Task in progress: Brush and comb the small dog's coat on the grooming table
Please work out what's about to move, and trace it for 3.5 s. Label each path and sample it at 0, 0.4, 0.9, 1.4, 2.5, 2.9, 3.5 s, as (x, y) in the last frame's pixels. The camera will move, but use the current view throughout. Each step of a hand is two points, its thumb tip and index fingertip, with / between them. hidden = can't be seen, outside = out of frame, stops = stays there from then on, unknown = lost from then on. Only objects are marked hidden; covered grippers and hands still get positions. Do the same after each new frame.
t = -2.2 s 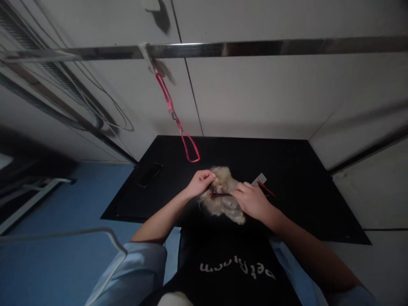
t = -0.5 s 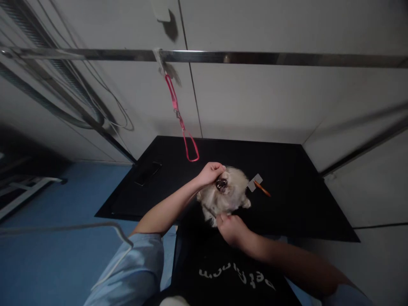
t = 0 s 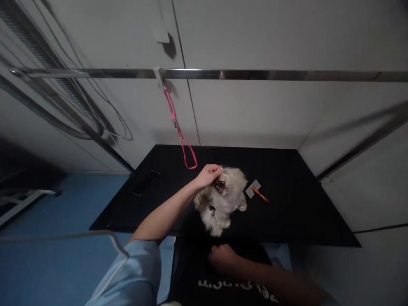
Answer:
small cream-colored dog: (222, 197) (222, 198) (226, 197) (228, 198) (233, 199) (236, 201) (227, 203)
metal grooming comb: (224, 207) (236, 196) (244, 184) (268, 193) (291, 212) stops
orange-handled slicker brush: (256, 191) (256, 191) (256, 191) (256, 191) (243, 227) (240, 245) (227, 249)
left hand: (226, 170)/(218, 178) (219, 176)/(212, 185) (215, 185)/(208, 194) (215, 193)/(208, 201) (225, 190)/(219, 194) (230, 196)/(224, 202) (223, 216)/(219, 223)

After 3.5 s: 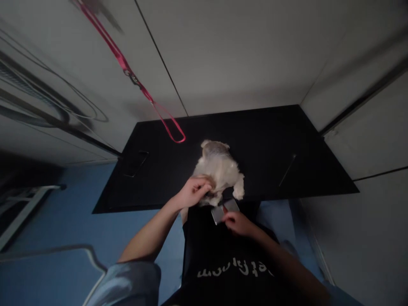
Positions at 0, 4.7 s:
orange-handled slicker brush: (226, 212) (240, 152)
left hand: (214, 184)/(211, 191) (198, 172)/(201, 173)
right hand: (225, 219)/(222, 221) (239, 153)/(241, 155)

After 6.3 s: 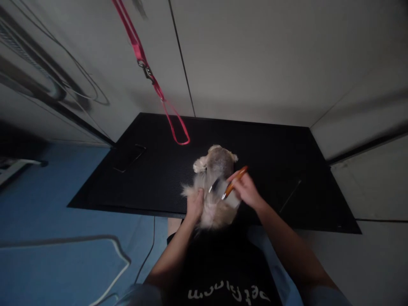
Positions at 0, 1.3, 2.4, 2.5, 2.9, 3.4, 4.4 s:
left hand: (203, 187)/(204, 193) (197, 185)/(200, 188) (198, 184)/(202, 187) (198, 184)/(202, 187) (198, 183)/(201, 185) (199, 183)/(202, 188) (199, 182)/(201, 184)
right hand: (231, 174)/(232, 174) (239, 180)/(240, 178) (230, 179)/(231, 178) (232, 177)/(233, 177) (240, 174)/(241, 174) (234, 174)/(235, 174) (228, 177)/(229, 178)

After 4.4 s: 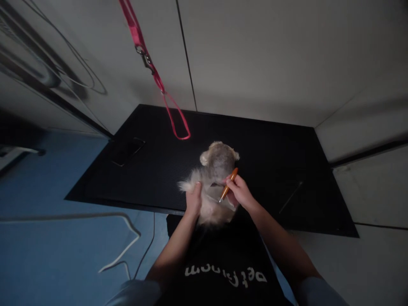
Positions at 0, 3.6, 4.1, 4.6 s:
small cream-colored dog: (215, 179) (215, 184) (216, 187) (222, 187)
orange-handled slicker brush: (226, 190) (221, 193) (230, 193) (261, 185)
left hand: (199, 180)/(201, 183) (187, 181)/(202, 189) (195, 188)/(202, 193) (217, 205)/(217, 206)
right hand: (229, 178)/(230, 178) (228, 181)/(228, 182) (236, 178)/(236, 180) (260, 183)/(258, 184)

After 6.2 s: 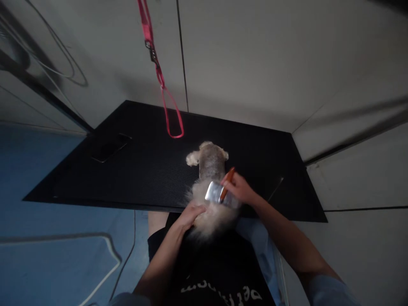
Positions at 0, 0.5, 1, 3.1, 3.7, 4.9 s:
orange-handled slicker brush: (223, 191) (234, 164) (226, 172) (223, 172) (228, 150) (249, 220)
right hand: (229, 173)/(229, 172) (229, 165)/(229, 164) (226, 164)/(228, 164) (223, 166)/(224, 164) (220, 158)/(221, 157) (252, 209)/(250, 210)

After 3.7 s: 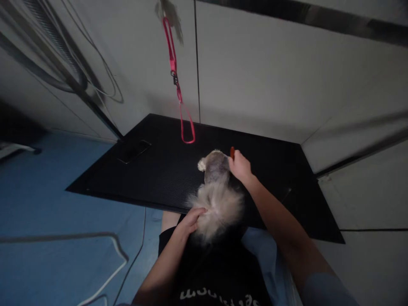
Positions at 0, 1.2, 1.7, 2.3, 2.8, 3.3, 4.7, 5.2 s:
small cream-colored dog: (215, 192) hidden hidden (212, 172) (214, 171) (224, 161) (219, 173) (219, 174)
metal grooming comb: (285, 196) (285, 196) (285, 196) (285, 196) (285, 196) (279, 190) (239, 145) (239, 149)
orange-handled slicker brush: (232, 156) (254, 232) (228, 255) (222, 208) (243, 194) (254, 188) stops
right hand: (225, 164)/(226, 164) (255, 217)/(254, 219) (226, 224)/(226, 227) (213, 186)/(214, 195) (238, 187)/(237, 192) (273, 200)/(277, 201) (255, 161)/(254, 167) (249, 162)/(247, 167)

